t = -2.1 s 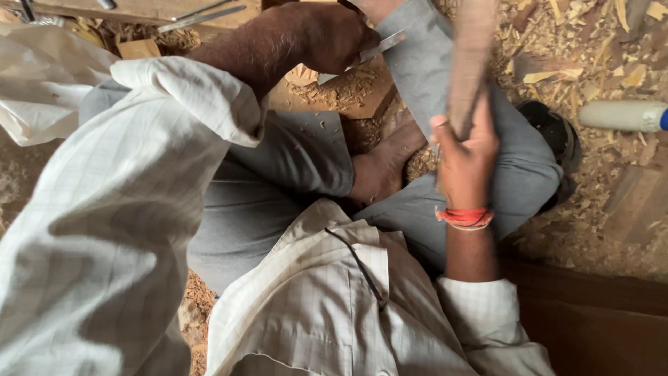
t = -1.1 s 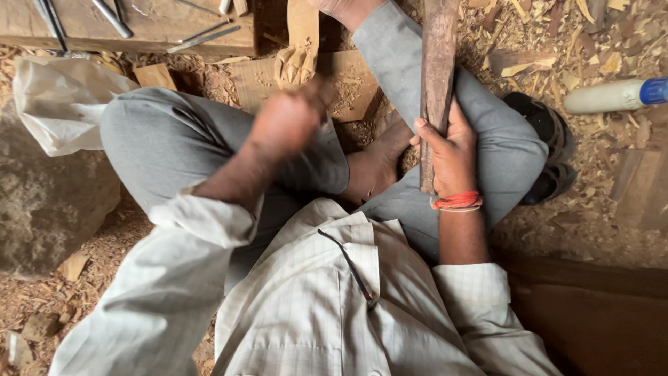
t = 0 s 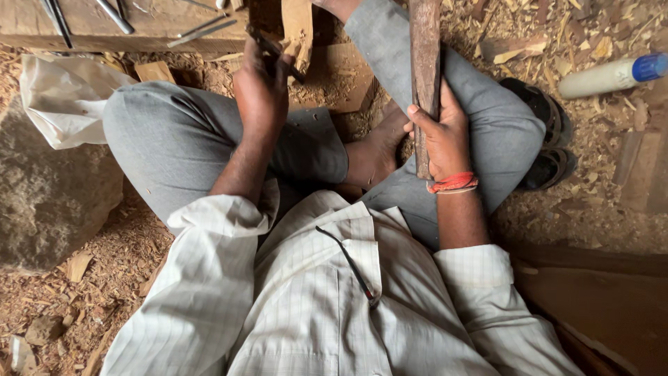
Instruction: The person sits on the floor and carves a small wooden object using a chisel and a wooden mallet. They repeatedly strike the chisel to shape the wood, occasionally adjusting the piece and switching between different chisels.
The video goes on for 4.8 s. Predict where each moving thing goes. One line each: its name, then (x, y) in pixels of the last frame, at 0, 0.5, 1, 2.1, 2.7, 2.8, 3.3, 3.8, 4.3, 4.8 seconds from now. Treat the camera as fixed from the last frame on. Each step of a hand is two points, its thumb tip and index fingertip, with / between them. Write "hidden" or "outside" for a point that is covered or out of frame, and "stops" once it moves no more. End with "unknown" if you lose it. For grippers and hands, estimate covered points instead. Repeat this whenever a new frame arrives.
dark wooden mallet stick: (425, 73) (420, 65) (413, 51) (413, 43) (392, 44) (341, 28) (374, 34) (393, 53) (407, 58) (409, 57)
wide flat steel chisel: (276, 54) (285, 41) (290, 45) (292, 36) (290, 34) (290, 33) (290, 29) (282, 34) (293, 37) (294, 38)
left hand: (289, 59)/(273, 52) (291, 39)/(275, 30) (292, 37)/(283, 27) (295, 32)/(286, 27) (294, 36)/(286, 29) (294, 38)/(285, 28) (296, 38)/(286, 29) (281, 21)/(276, 18) (293, 29)/(289, 28) (295, 29)/(294, 28)
right hand: (409, 109)/(427, 70) (404, 100)/(430, 54) (390, 76)/(431, 16) (391, 63)/(420, 16) (376, 55)/(388, 11) (370, 59)/(363, 12) (362, 54)/(371, 11) (381, 74)/(408, 28) (389, 74)/(418, 30) (390, 70)/(417, 27)

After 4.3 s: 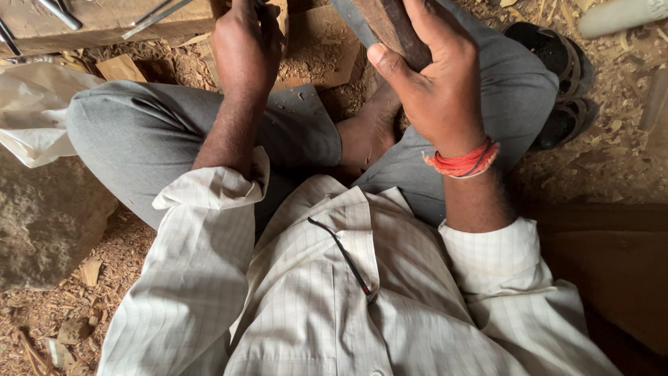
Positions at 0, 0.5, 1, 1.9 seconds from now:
dark wooden mallet stick: (392, 27) (394, 28) (367, 19) (420, 42)
left hand: (265, 6)/(261, 5) (266, 5)/(265, 4) (276, 9)/(271, 2) (279, 81)/(282, 87)
right hand: (374, 50)/outside (374, 47)/outside (355, 41)/outside (393, 106)/(407, 90)

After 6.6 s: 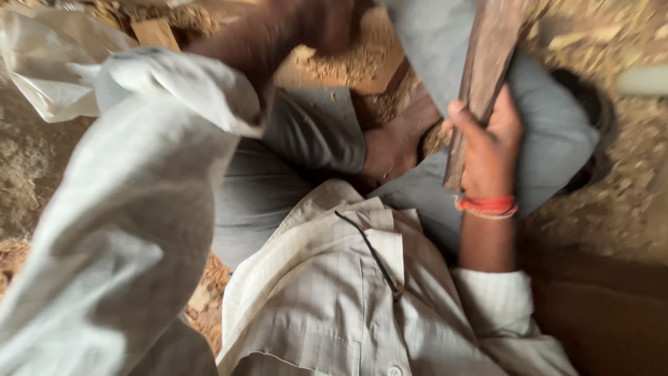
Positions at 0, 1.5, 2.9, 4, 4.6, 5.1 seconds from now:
dark wooden mallet stick: (486, 73) (550, 19) (490, 43) (476, 49) (484, 41) (467, 54)
wide flat steel chisel: hidden (390, 27) (386, 25) (383, 18) (378, 20) (371, 28)
left hand: (365, 28)/(353, 8) (417, 17)/(406, 3) (419, 22)/(407, 10) (415, 10)/outside (409, 12)/outside (406, 13)/outside
right hand: (453, 104)/(472, 73) (497, 82)/(518, 60) (435, 100)/(445, 76) (434, 94)/(440, 74) (439, 94)/(445, 77) (434, 103)/(438, 83)

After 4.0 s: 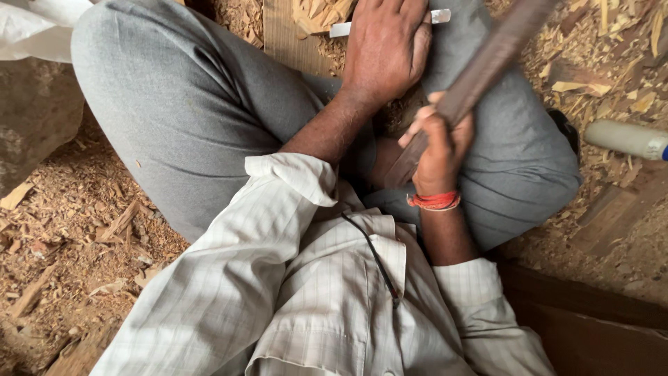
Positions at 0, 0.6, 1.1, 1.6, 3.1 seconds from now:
dark wooden mallet stick: (475, 78) (485, 73) (466, 81) (501, 91) (468, 94)
wide flat steel chisel: (389, 23) (385, 25) (375, 30) hidden outside
left hand: (427, 25)/(420, 8) (422, 26)/(418, 5) (417, 26)/(413, 9) (432, 95)/(419, 85) outside
right hand: (428, 114)/(435, 94) (433, 116)/(439, 99) (426, 124)/(431, 103) (459, 115)/(460, 108) (435, 118)/(447, 96)

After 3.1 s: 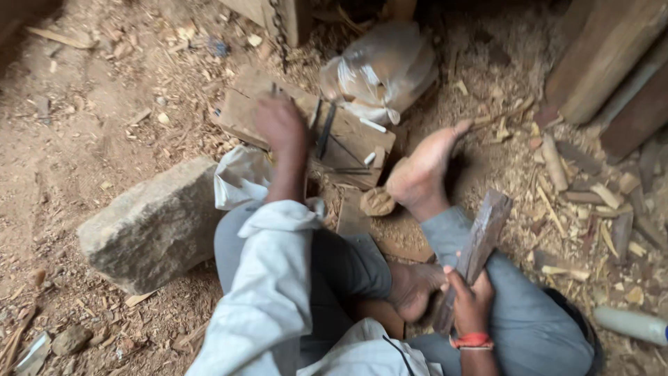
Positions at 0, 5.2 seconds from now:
dark wooden mallet stick: (473, 259) (471, 241)
right hand: (449, 274)/(458, 259) (434, 248)/(474, 232)

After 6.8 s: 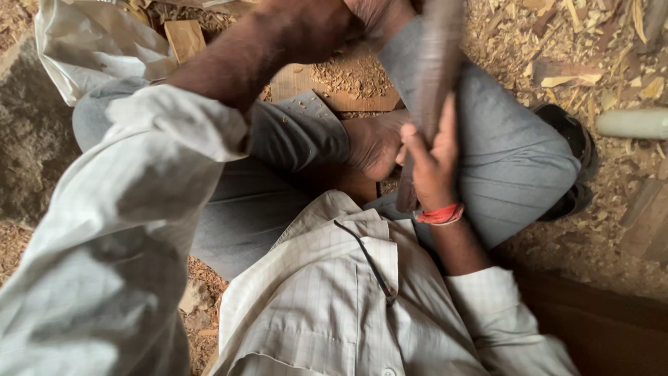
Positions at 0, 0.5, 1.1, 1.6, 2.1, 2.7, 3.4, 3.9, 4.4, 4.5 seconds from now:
dark wooden mallet stick: (432, 89) (454, 110) (444, 124) (439, 113) (451, 114) (451, 102) (450, 88) (450, 88) (465, 66) (438, 58)
wide flat steel chisel: hidden outside outside outside outside outside outside (352, 13) (357, 26) (356, 28)
left hand: (365, 48)/(357, 34) outside outside (233, 1)/(232, 0) outside outside (318, 3)/outside (347, 18)/(347, 5) (363, 22)/(365, 7) (367, 18)/(363, 10)
right hand: (407, 126)/(451, 83) (420, 130)/(469, 88) (412, 136)/(458, 96) (405, 137)/(448, 94) (419, 129)/(464, 95) (420, 118)/(462, 84) (418, 110)/(461, 78) (419, 110)/(461, 76) (437, 90)/(483, 22) (426, 93)/(469, 18)

